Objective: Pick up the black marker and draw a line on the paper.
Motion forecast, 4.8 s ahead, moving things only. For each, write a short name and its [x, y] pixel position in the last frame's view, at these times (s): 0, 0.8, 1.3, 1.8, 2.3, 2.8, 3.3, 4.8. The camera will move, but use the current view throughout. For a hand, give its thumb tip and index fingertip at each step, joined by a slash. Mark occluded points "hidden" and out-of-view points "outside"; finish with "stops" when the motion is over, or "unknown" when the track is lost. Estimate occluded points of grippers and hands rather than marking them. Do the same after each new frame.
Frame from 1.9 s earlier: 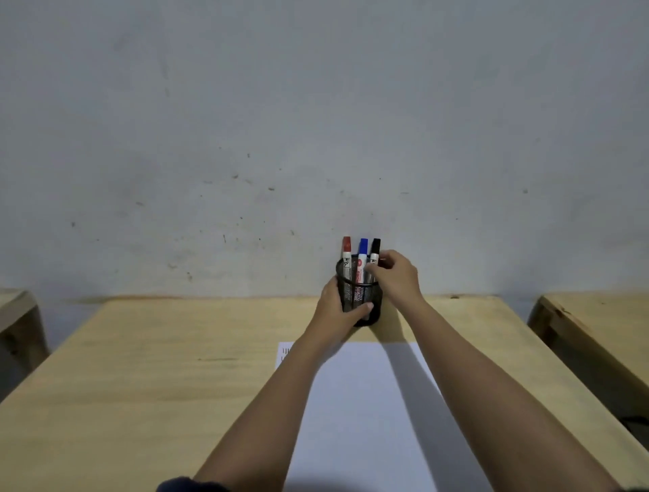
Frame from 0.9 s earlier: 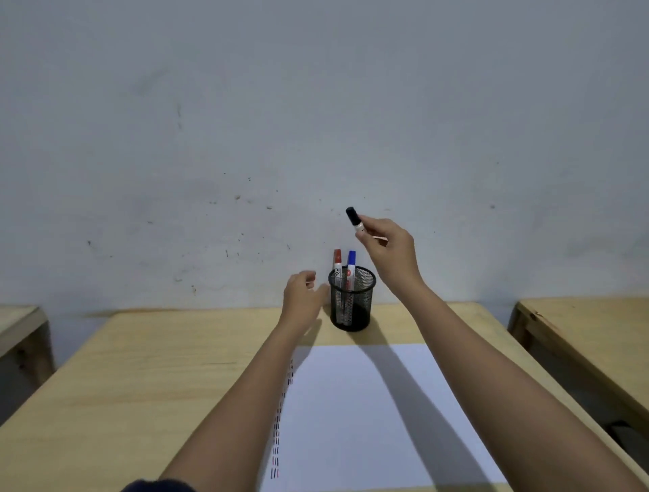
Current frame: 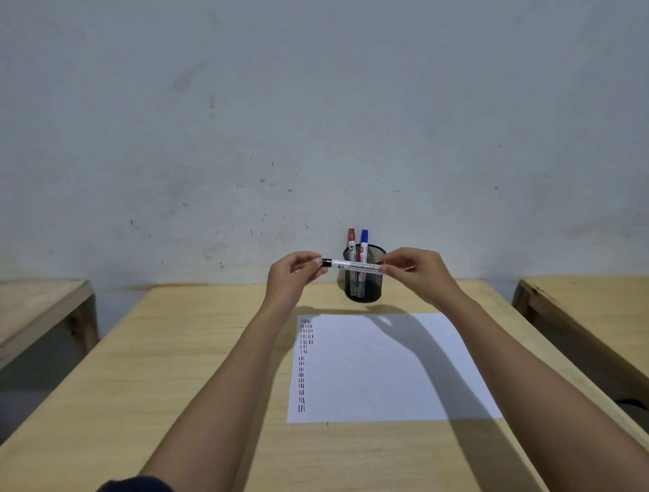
black marker: [356, 267] [366, 271] [351, 269] [373, 272] [367, 288] [368, 299] [339, 310] [382, 293]
black marker cap: [326, 263] [328, 278] [312, 285] [296, 307] [283, 327] [281, 325] [281, 325] [281, 319]
left hand: [320, 261]/[322, 257] [324, 275]/[330, 279] [309, 281]/[316, 288] [280, 321]/[282, 325] [285, 330]/[282, 328] [302, 354]/[298, 348] [306, 366]/[302, 339] [284, 321]/[285, 314]
right hand: [380, 268]/[379, 262] [355, 266]/[353, 269] [338, 269]/[326, 271] [363, 270]/[360, 271] [356, 285]/[355, 288] [348, 297]/[353, 296] [318, 324]/[325, 320] [365, 289]/[367, 289]

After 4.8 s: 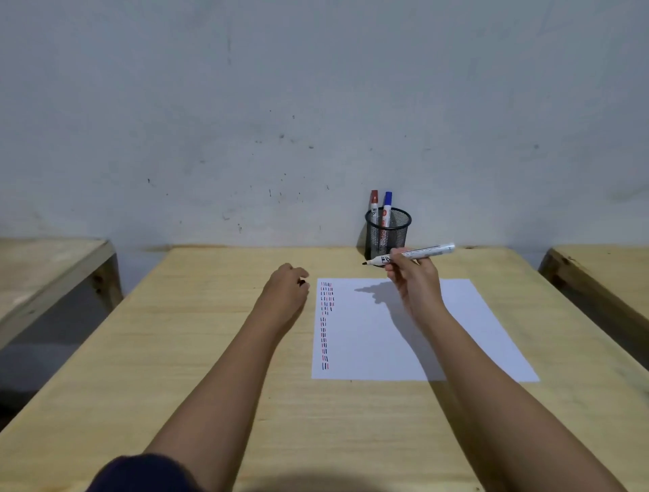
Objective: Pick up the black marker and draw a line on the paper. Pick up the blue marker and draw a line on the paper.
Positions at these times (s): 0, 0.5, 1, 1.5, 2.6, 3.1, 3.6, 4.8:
black marker: [409, 255] [420, 254] [419, 253] [414, 259] [395, 251] [413, 192] [399, 206] [396, 219]
black marker cap: [301, 281] [361, 257] [369, 255] [366, 256] [392, 215] [421, 174] [398, 192] [399, 192]
left hand: [304, 282]/[306, 276] [355, 261]/[357, 255] [366, 255]/[370, 251] [361, 255]/[366, 252] [375, 214]/[381, 213] [399, 245]/[385, 223] stops
right hand: [390, 251]/[393, 251] [397, 249]/[400, 250] [396, 246]/[397, 249] [388, 254]/[391, 254] [386, 252]/[390, 247] [402, 199]/[409, 196] [396, 206]/[399, 210] [387, 211]/[392, 214]

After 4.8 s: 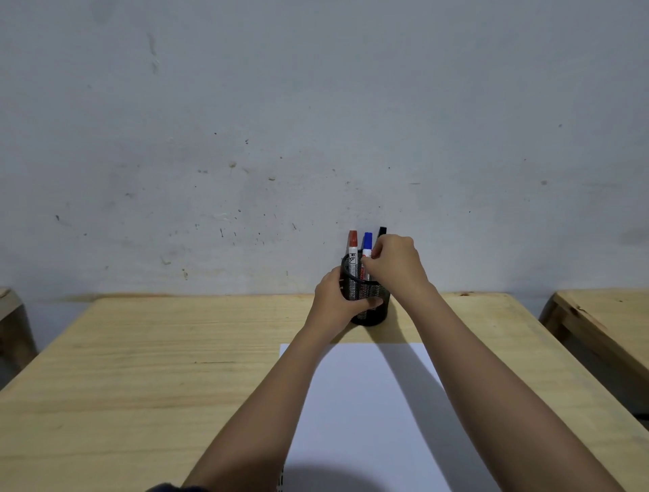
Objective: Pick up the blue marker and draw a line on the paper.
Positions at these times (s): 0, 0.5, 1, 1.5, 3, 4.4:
blue marker: [365, 265] [365, 256] [395, 239] [398, 314] [399, 357] [336, 378]
blue marker cap: [367, 240] [367, 231] [368, 222] [352, 294] [260, 365] [257, 383]
left hand: [384, 300]/[361, 271] [383, 305]/[361, 276] [349, 247]/[354, 241] [360, 294]/[365, 285] [258, 375]/[263, 375] [295, 448]/[277, 389]
right hand: [368, 257]/[374, 260] [362, 251]/[367, 251] [389, 239]/[373, 224] [414, 299]/[411, 291] [381, 327]/[378, 340] [310, 370]/[325, 365]

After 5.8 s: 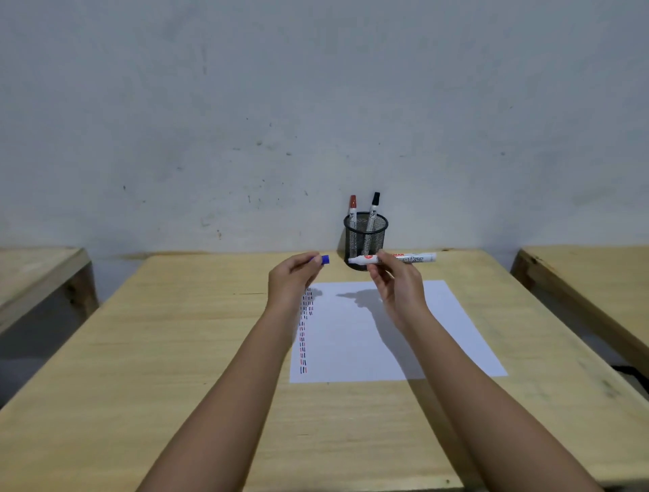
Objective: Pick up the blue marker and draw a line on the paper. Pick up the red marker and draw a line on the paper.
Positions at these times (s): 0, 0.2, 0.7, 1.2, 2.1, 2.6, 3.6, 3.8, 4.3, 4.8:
blue marker: [391, 259] [393, 256] [397, 257] [381, 268] [385, 235] [381, 204] [376, 227] stops
red marker: [353, 224] [353, 224] [353, 224] [353, 224] [353, 224] [353, 224] [353, 224] [352, 223] [354, 215] [380, 183]
blue marker cap: [324, 260] [340, 257] [354, 259] [335, 263] [392, 203] [390, 185] [378, 199] stops
red marker cap: [353, 201] [353, 201] [353, 201] [353, 201] [353, 201] [353, 201] [353, 201] [353, 201] [356, 193] [380, 155]
left hand: [322, 260]/[322, 256] [336, 259]/[336, 253] [352, 258]/[352, 254] [336, 262]/[337, 255] [355, 229]/[347, 220] [378, 246]/[364, 224] [375, 244]/[361, 224] [374, 247]/[360, 226] [371, 250]/[359, 232] [351, 208]/[343, 200]
right hand: [379, 252]/[379, 256] [379, 249]/[379, 253] [379, 248]/[380, 254] [363, 262]/[365, 260] [377, 248]/[385, 235] [381, 196]/[382, 203] [373, 215]/[368, 212] [359, 219]/[359, 218] [353, 217]/[358, 218] [379, 184]/[375, 174]

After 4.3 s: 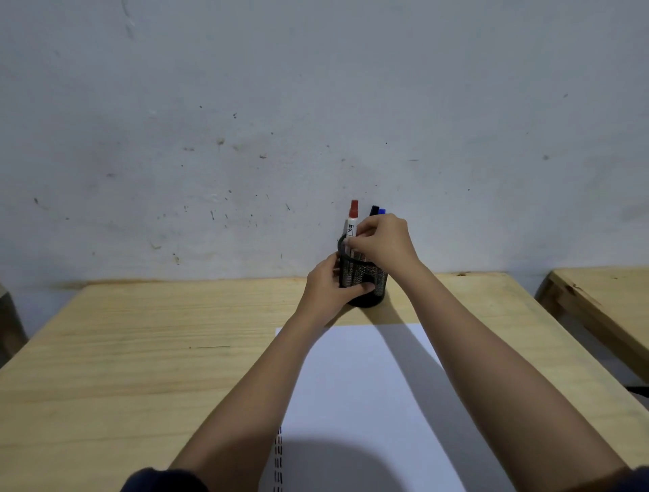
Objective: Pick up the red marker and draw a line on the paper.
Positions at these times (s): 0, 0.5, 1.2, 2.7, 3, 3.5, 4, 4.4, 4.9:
red marker: [351, 235] [389, 203] [381, 288] [364, 334] [364, 332] [370, 337] [354, 339] [339, 330] [335, 331]
red marker cap: [354, 209] [392, 165] [321, 285] hidden [243, 361] [255, 361] [250, 377] stops
left hand: [373, 284]/[357, 258] [348, 236]/[337, 222] [335, 284]/[336, 275] [259, 372]/[254, 372] [261, 369]/[255, 368] [261, 369]/[259, 366] [273, 409]/[267, 392] [277, 422]/[274, 397] [277, 421]/[275, 392]
right hand: [349, 239]/[355, 241] [389, 207]/[383, 192] [421, 302]/[421, 291] [345, 333]/[351, 332] [347, 331]/[354, 330] [352, 336]/[360, 338] [323, 348]/[335, 340] [306, 350]/[323, 343] [305, 351]/[319, 337]

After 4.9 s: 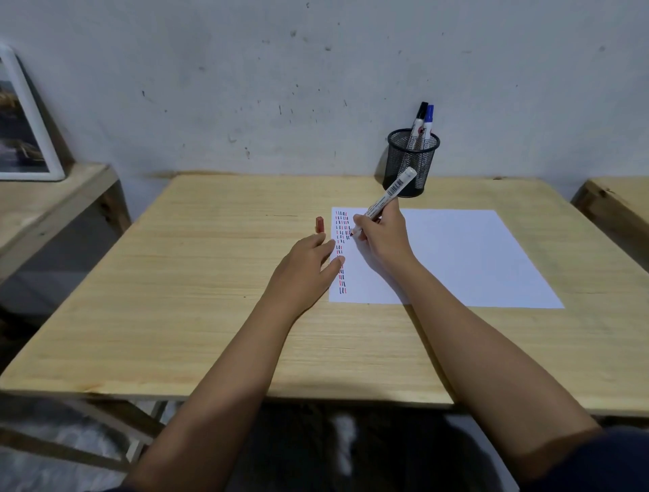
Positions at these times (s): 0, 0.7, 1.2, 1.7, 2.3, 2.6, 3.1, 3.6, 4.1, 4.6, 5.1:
red marker: [384, 201] [393, 201] [444, 177] [459, 181] [462, 190] [440, 177] [415, 174] [462, 82] [402, 135] stops
red marker cap: [319, 224] [319, 224] [320, 208] [396, 181] [408, 185] [426, 152] [458, 95] [489, 39] [401, 111] stops
left hand: [341, 251]/[336, 240] [341, 251]/[335, 238] [324, 211]/[325, 209] [392, 182]/[393, 176] [410, 183]/[412, 179] [396, 167]/[397, 162] [428, 131]/[426, 121] [409, 163]/[379, 142] [419, 170]/[401, 146] stops
right hand: [360, 213]/[372, 203] [367, 211]/[379, 203] [421, 174]/[425, 174] [438, 172]/[444, 172] [434, 179]/[437, 180] [447, 173]/[441, 171] [408, 190]/[414, 181] [451, 93]/[460, 86] [403, 142]/[403, 140] [402, 143]/[412, 138] [410, 140]/[415, 137]

